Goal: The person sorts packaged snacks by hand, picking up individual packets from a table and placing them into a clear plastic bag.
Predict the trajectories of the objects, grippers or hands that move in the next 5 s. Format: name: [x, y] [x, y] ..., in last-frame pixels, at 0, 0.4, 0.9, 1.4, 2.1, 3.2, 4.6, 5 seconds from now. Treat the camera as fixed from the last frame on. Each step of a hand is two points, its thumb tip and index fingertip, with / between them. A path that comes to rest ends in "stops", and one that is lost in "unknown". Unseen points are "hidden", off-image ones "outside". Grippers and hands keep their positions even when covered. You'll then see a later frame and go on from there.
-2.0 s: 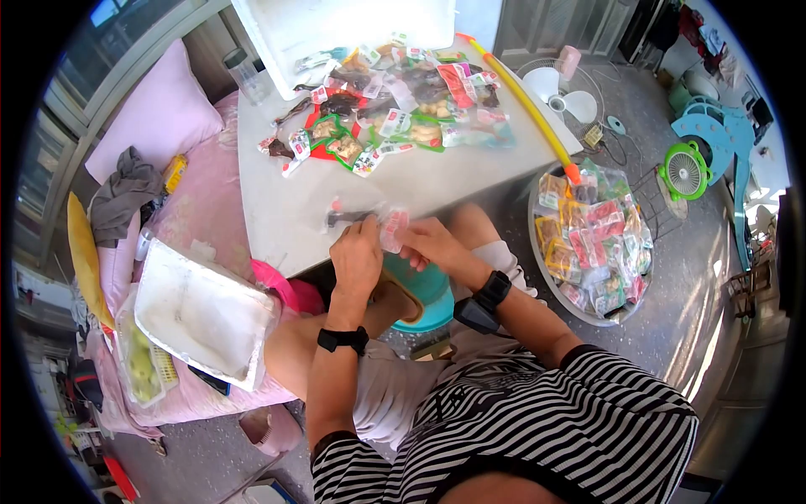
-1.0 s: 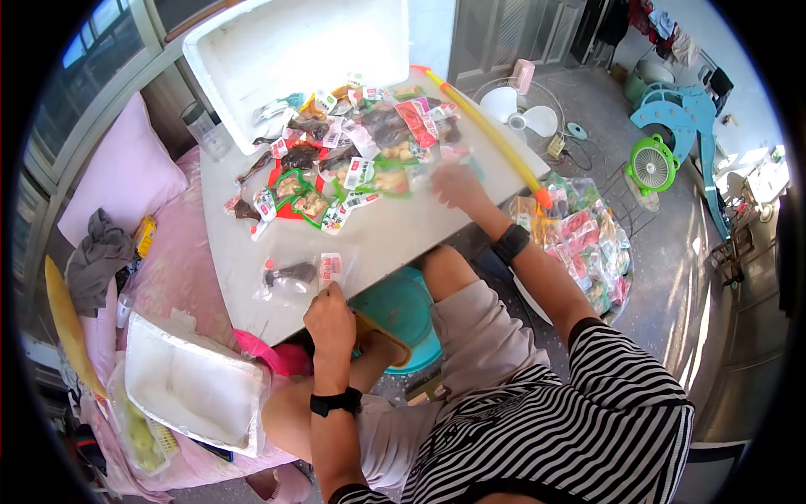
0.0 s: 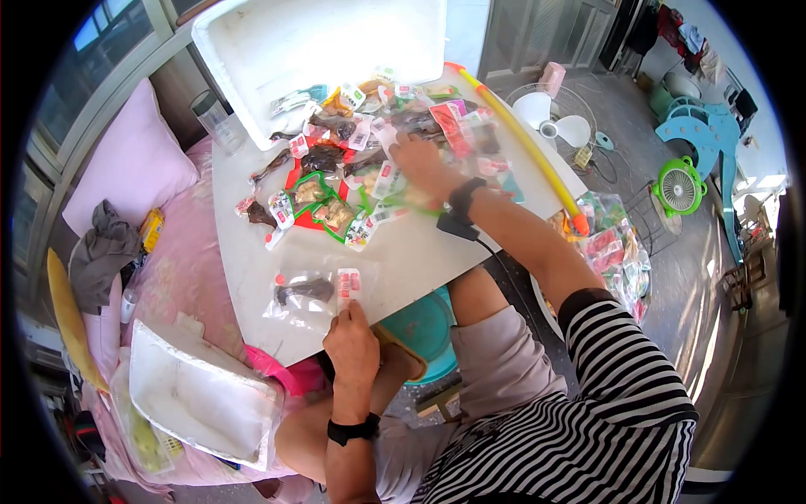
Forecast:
clear zip bag: [312, 292] [314, 296] [311, 306] [310, 307] [314, 301] [308, 287] [307, 301] [306, 309]
dark meat snack packet with red label: [315, 290] [317, 292] [317, 302] [303, 304] [313, 296] [310, 280] [308, 292] [310, 299]
dark meat snack packet with red label: [412, 123] [415, 149] [415, 278] [362, 296] [325, 288] [316, 288] stops
dark meat snack packet with red label: hidden hidden hidden hidden hidden [411, 126] [444, 158] [429, 326]
left hand: [358, 319]/[356, 306] [357, 317]/[355, 311] [354, 320]/[351, 314] [358, 323]/[358, 323] [353, 330]/[353, 325] [351, 328]/[337, 318] [352, 336]/[343, 342] [349, 335]/[344, 341]
right hand: [406, 161]/[401, 152] [452, 144]/[455, 139] [462, 294]/[454, 291] [386, 328]/[383, 335] [367, 312]/[367, 324] [417, 137]/[424, 126] [482, 155]/[481, 161] [471, 305]/[458, 305]

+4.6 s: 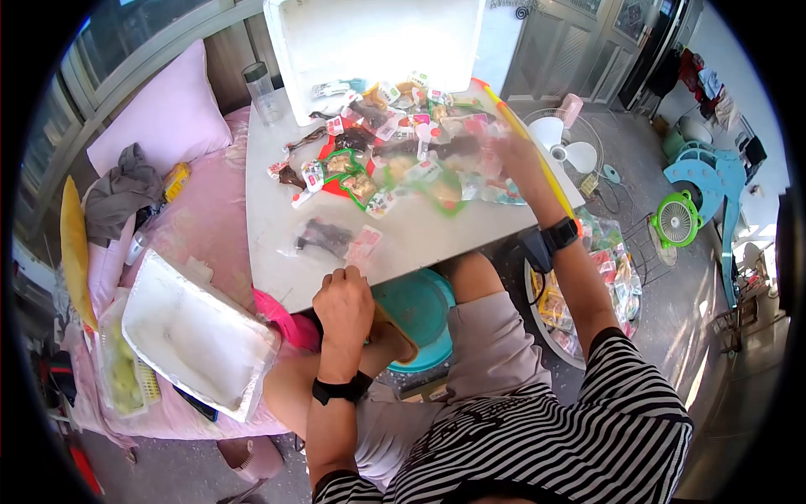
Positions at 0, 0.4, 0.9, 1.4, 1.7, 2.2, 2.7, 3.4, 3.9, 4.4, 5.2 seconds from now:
clear zip bag: [330, 242] [329, 254] [324, 256] [315, 255] [316, 251] [325, 250] [386, 257] [489, 386] [560, 348] [641, 291] [607, 302]
dark meat snack packet with red label: [463, 146] [433, 283] [406, 272] [332, 250] [321, 247] [326, 244] hidden hidden hidden hidden hidden
left hand: [363, 282]/[355, 283] [361, 281]/[355, 285] [361, 281]/[359, 283] [360, 280]/[359, 282] [353, 280]/[349, 282] [355, 286]/[349, 277] [361, 273]/[365, 258] [443, 344]/[439, 340] [438, 324]/[443, 300] [435, 321]/[434, 298] [424, 312]/[424, 291]
right hand: [494, 148]/[493, 153] [472, 268]/[461, 267] [442, 266]/[430, 264] [370, 259]/[374, 256] [352, 271]/[357, 276] [379, 238]/[375, 229] [398, 236]/[388, 229] [461, 354]/[467, 346] [543, 333]/[543, 335] [657, 296]/[652, 296] [586, 327]/[583, 328]

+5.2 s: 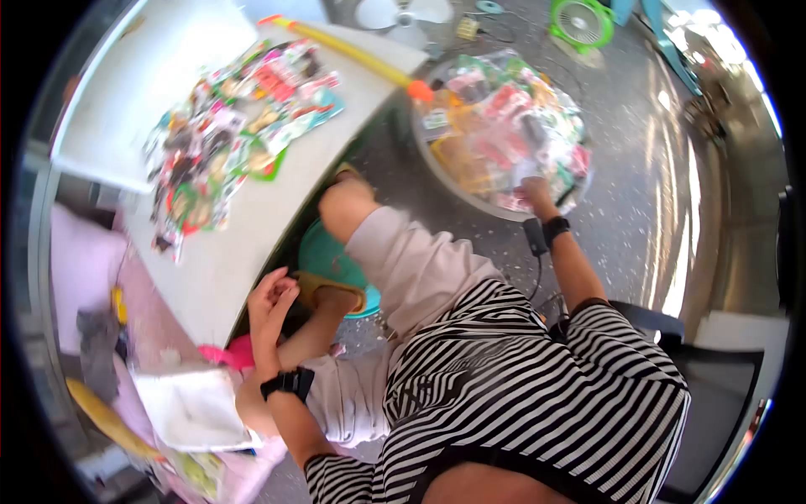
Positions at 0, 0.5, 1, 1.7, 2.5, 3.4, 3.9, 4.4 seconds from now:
clear zip bag: hidden hidden hidden [175, 367] [206, 274] [212, 285] [225, 278] [214, 288]
left hand: [294, 290]/[286, 269] [176, 362]/[170, 354] [230, 405]/[228, 407] [182, 389]/[178, 388] [254, 274]/[237, 273] [241, 275]/[240, 276] [233, 275]/[234, 280] [239, 281]/[222, 273]
right hand: [520, 180]/[518, 182] [333, 212]/[326, 210] [331, 239]/[325, 239] [262, 275]/[265, 271] [231, 254]/[247, 262] [230, 267]/[245, 269] [229, 267]/[246, 266] [223, 254]/[229, 252]

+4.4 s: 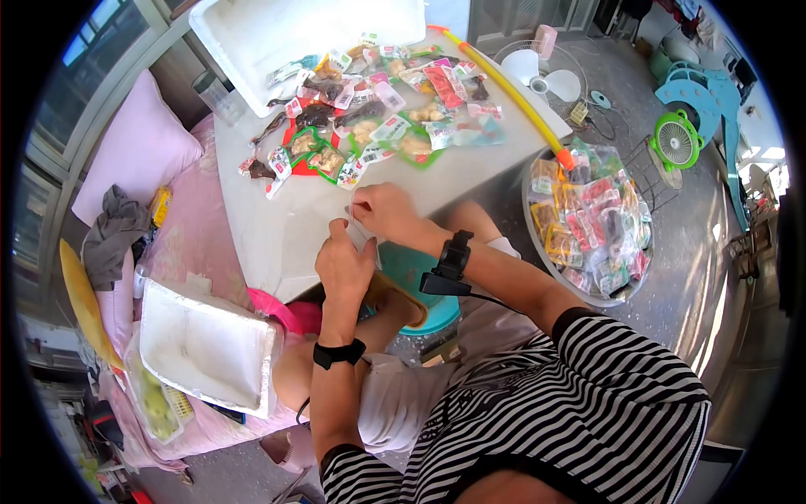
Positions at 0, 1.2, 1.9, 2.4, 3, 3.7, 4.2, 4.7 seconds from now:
clear zip bag: [325, 237] [301, 227] [300, 229] [311, 239] [319, 237] [316, 250] [301, 236] [295, 238]
green-edged snack packet: [411, 142] [411, 142] [394, 171] [399, 209] [381, 214] [338, 241] [311, 232] [291, 238]
left hand: [358, 243]/[346, 226] [328, 243]/[321, 239] [335, 246]/[326, 240] [350, 238]/[347, 239] [360, 234]/[359, 232] [359, 236]/[359, 231] [347, 237]/[347, 233] [323, 240]/[326, 238]
right hand: [355, 209]/[361, 211] [390, 176]/[404, 145] [400, 181]/[408, 153] [415, 220]/[414, 221] [388, 236]/[381, 243] [372, 234]/[364, 241] [340, 239]/[344, 253] [328, 244]/[332, 253]

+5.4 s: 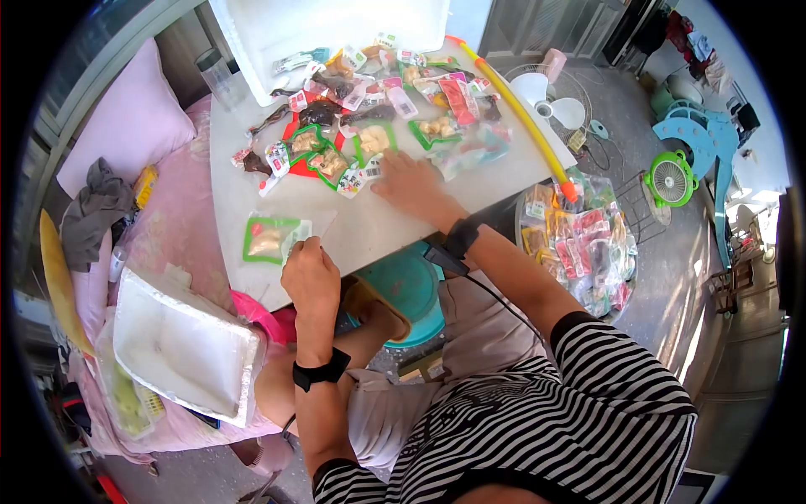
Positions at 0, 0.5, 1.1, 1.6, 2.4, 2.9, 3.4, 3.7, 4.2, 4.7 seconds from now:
clear zip bag: [285, 239] [286, 243] [286, 249] [277, 247] [275, 253] [273, 249] [274, 249] [273, 249] [279, 247] [282, 246]
green-edged snack packet: [374, 144] [395, 229] [417, 232] [374, 257] [280, 260] [264, 258] [265, 259] [265, 258] [268, 255] [270, 254]
left hand: [318, 251]/[316, 243] [310, 252]/[310, 250] [309, 253]/[310, 256] [313, 254]/[313, 255] [309, 256]/[308, 259] [301, 255]/[301, 254] [312, 256]/[312, 259] [314, 258]/[313, 260] [318, 258]/[315, 259] [321, 256]/[319, 259]
right hand: [377, 186]/[387, 162] [413, 257]/[426, 228] [436, 242]/[442, 240] [397, 252]/[391, 240] [317, 250]/[318, 258] [291, 256]/[299, 266] [362, 198]/[364, 210] [374, 178]/[377, 189] [375, 185]/[372, 192] [376, 185]/[373, 192]

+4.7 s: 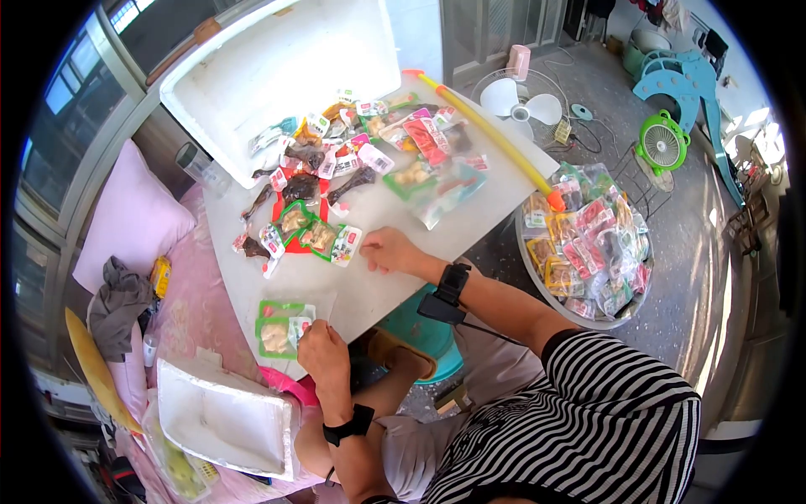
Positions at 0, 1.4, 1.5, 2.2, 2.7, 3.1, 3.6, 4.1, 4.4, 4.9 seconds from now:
clear zip bag: [291, 326] [288, 320] [288, 320] [279, 336] [273, 347] [269, 346] [271, 335] [280, 332] [306, 324] [532, 326]
green-edged snack packet: [286, 312] [283, 306] [284, 306] [275, 322] [268, 334] hidden hidden hidden hidden hidden
green-edged snack packet: [282, 335] [281, 329] [281, 328] [276, 345] [271, 353] hidden hidden hidden hidden hidden
green-edged snack packet: hidden [378, 122] [375, 121] [387, 255] [333, 333] [281, 345] [273, 342] [280, 340] hidden hidden
left hand: [327, 328]/[326, 330] [330, 325]/[330, 328] [330, 325]/[329, 327] [310, 329]/[312, 329] [314, 336]/[312, 338] [308, 337]/[306, 339] [309, 335]/[309, 336] [332, 334]/[316, 336] [327, 332]/[321, 333] [370, 361]/[375, 345]
right hand: [363, 251]/[362, 257] [386, 98]/[384, 102] [384, 107]/[383, 105] [408, 241]/[395, 224] [341, 316]/[331, 305] [317, 326]/[310, 309] [303, 327]/[303, 328] [310, 291]/[328, 301] [324, 293]/[328, 298] [541, 247]/[537, 255]

